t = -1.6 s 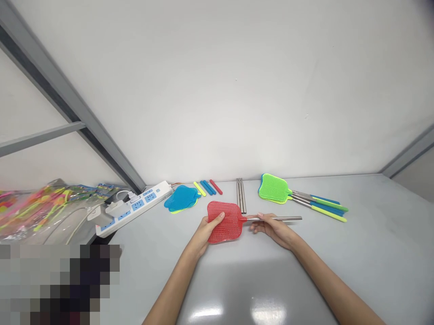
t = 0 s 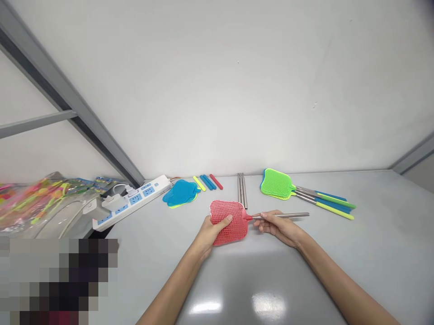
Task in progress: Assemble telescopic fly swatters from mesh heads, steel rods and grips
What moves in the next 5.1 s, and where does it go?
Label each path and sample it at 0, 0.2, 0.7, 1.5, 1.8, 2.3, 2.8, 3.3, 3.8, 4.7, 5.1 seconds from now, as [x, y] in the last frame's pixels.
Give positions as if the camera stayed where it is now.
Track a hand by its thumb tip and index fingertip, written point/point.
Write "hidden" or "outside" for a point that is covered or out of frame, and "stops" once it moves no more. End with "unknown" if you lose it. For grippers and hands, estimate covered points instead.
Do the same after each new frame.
red mesh swatter head: [229, 223] [229, 223] [228, 220] [222, 224] [224, 222] [218, 220] [201, 226] [178, 225] [179, 225] [183, 226] [183, 226]
telescopic steel rod: [279, 216] [280, 215] [279, 214] [275, 216] [276, 213] [267, 215] [258, 213] [235, 207] stops
red handle grip: [216, 181] [216, 181] [216, 181] [216, 181] [216, 181] [216, 181] [216, 181] [216, 181] [217, 178] [263, 202] [271, 197]
left hand: [231, 216]/[235, 213] [232, 216]/[237, 213] [229, 213]/[236, 213] [227, 214]/[230, 214] [227, 213]/[231, 210] [223, 213]/[224, 200] [235, 221]/[237, 226] [213, 220]/[220, 215] [214, 220]/[220, 215] [216, 222]/[223, 212] [217, 222]/[225, 211]
right hand: [262, 215]/[255, 219] [262, 215]/[254, 218] [266, 210]/[257, 212] [270, 209]/[270, 231] [272, 206]/[272, 226] [265, 209]/[268, 228] [254, 225]/[249, 225] [230, 186]/[225, 188] [227, 180]/[225, 179] [283, 196]/[277, 191] [284, 196]/[281, 192]

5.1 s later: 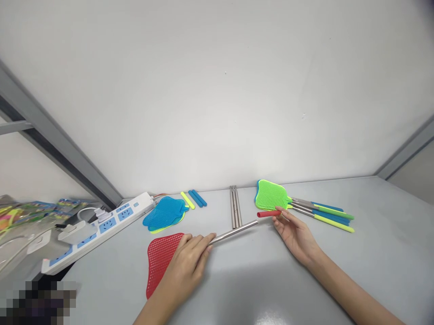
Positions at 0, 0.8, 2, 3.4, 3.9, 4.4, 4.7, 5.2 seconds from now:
red mesh swatter head: [167, 261] [169, 261] [163, 266] [169, 273] [171, 276] [177, 286] [181, 303] [181, 298]
telescopic steel rod: [232, 233] [236, 232] [237, 234] [244, 257] [244, 261] [250, 269] [254, 276] [252, 276]
red handle grip: [269, 214] [270, 217] [269, 219] [273, 251] [272, 255] [277, 262] stops
left hand: [209, 251]/[218, 235] [210, 253]/[219, 234] [211, 252]/[219, 235] [223, 266]/[219, 271] [226, 271]/[223, 275] [232, 280]/[227, 288] [236, 295]/[227, 299] [233, 292]/[228, 297]
right hand: [283, 212]/[280, 208] [280, 215]/[279, 211] [283, 214]/[281, 210] [283, 215]/[270, 216] [281, 217]/[268, 215] [272, 223]/[261, 223] [272, 225]/[261, 225] [271, 225]/[258, 227]

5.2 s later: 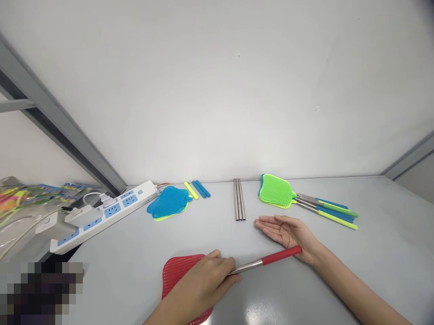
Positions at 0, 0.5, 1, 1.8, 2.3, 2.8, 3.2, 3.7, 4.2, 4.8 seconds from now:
red mesh swatter head: [184, 282] [184, 275] [185, 277] [181, 266] [176, 274] [174, 284] [174, 290] [171, 289] [173, 282] [189, 252]
telescopic steel rod: [254, 265] [252, 265] [251, 267] [248, 265] [246, 266] [248, 272] [247, 275] [245, 275] [246, 270] [249, 249]
red handle grip: [281, 255] [279, 258] [277, 260] [276, 264] [272, 265] [274, 268] [272, 271] [270, 271] [271, 267] [276, 249]
left hand: [236, 279]/[230, 284] [234, 273]/[232, 280] [234, 273]/[232, 282] [232, 267]/[227, 275] [232, 268]/[227, 279] [235, 279]/[232, 287] [237, 280]/[233, 289] [238, 278]/[231, 290] [239, 273]/[232, 282] [233, 258]/[238, 238]
right hand: [275, 217]/[262, 219] [272, 221]/[258, 223] [271, 225]/[258, 226] [268, 228]/[254, 235] [264, 261]/[261, 277] [263, 264]/[263, 281] [262, 269]/[263, 285] [260, 271]/[262, 287] [262, 264]/[268, 281] [271, 244]/[276, 258]

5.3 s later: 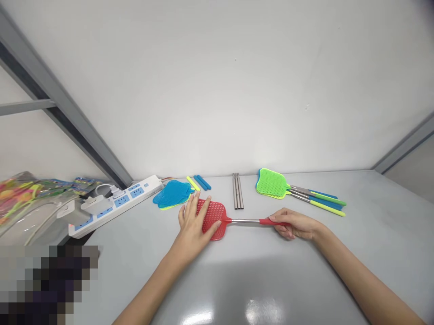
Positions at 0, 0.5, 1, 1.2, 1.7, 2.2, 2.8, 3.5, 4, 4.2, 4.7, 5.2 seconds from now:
red mesh swatter head: [210, 220] [209, 222] [209, 219] [217, 222] [215, 230] [204, 250] [206, 253] [205, 252] [204, 254] [202, 252] [199, 249] [197, 243]
telescopic steel rod: [254, 221] [254, 221] [256, 208] [266, 216] [266, 225] [261, 237] [264, 240] [265, 237] [265, 237] [264, 235] [263, 233] [260, 231]
red handle grip: [277, 222] [277, 222] [278, 203] [290, 213] [290, 221] [285, 231] [288, 231] [288, 229] [290, 227] [291, 226] stops
left hand: [216, 221]/[212, 199] [210, 216]/[205, 200] [205, 211]/[197, 196] [208, 213]/[201, 196] [230, 236]/[238, 225] [232, 245]/[237, 251] [237, 248]/[244, 251] [236, 245]/[236, 253] [236, 245]/[237, 253] [234, 243]/[234, 253] [232, 242]/[231, 252] [230, 238]/[228, 244]
right hand: [271, 219]/[282, 229] [275, 215]/[270, 225] [284, 199]/[265, 200] [264, 215]/[254, 214] [253, 225]/[252, 229] [243, 241]/[250, 244] [244, 246]/[254, 246] [246, 243]/[255, 242] [248, 242]/[257, 241] [249, 241]/[258, 239] [250, 236]/[260, 236] [248, 230]/[251, 237]

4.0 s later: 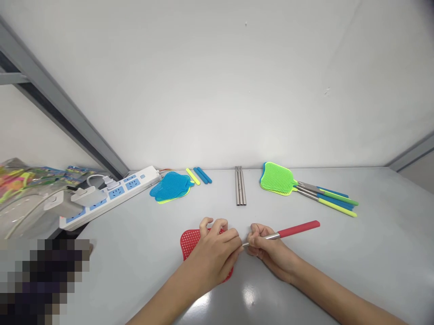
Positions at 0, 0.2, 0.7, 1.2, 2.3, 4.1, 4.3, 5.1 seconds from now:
red mesh swatter head: [203, 254] [200, 252] [197, 249] [195, 241] [199, 222] [187, 271] [185, 254] [190, 232]
telescopic steel rod: [270, 237] [269, 236] [268, 234] [265, 231] [263, 230] [259, 244] [257, 244] [255, 243]
red handle grip: [299, 228] [300, 227] [303, 223] [300, 224] [303, 238] [294, 236] [297, 243] [302, 256]
left hand: [238, 246]/[238, 253] [236, 243]/[235, 253] [233, 243]/[232, 253] [232, 238]/[229, 243] [267, 278]/[263, 281] [242, 252]/[244, 254] [227, 250]/[244, 252] [215, 224]/[234, 220]
right hand: [250, 242]/[261, 241] [252, 241]/[262, 240] [254, 236]/[264, 236] [252, 229]/[255, 237] [255, 221]/[258, 243] [253, 233]/[264, 262] [254, 232]/[260, 262] [254, 231]/[248, 261]

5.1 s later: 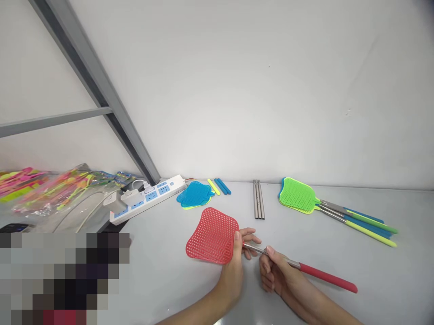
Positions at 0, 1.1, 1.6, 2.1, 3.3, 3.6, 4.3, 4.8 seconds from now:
red mesh swatter head: [214, 237] [210, 248] [211, 280] [208, 265] [198, 251] [189, 256] [182, 282] [188, 291]
telescopic steel rod: [275, 256] [277, 258] [278, 262] [280, 254] [272, 248] [266, 252] [259, 251] [263, 255]
red handle grip: [328, 277] [324, 268] [315, 254] [324, 253] [320, 251] [315, 254] [300, 240] [301, 238]
left hand: [237, 232]/[254, 232] [264, 244]/[264, 264] unknown
right hand: [274, 245]/[269, 274] [279, 244]/[269, 277] [269, 253]/[283, 283] [273, 248]/[291, 271] [271, 242]/[280, 267] [263, 246]/[271, 270] [262, 239]/[266, 270] [262, 245]/[275, 272]

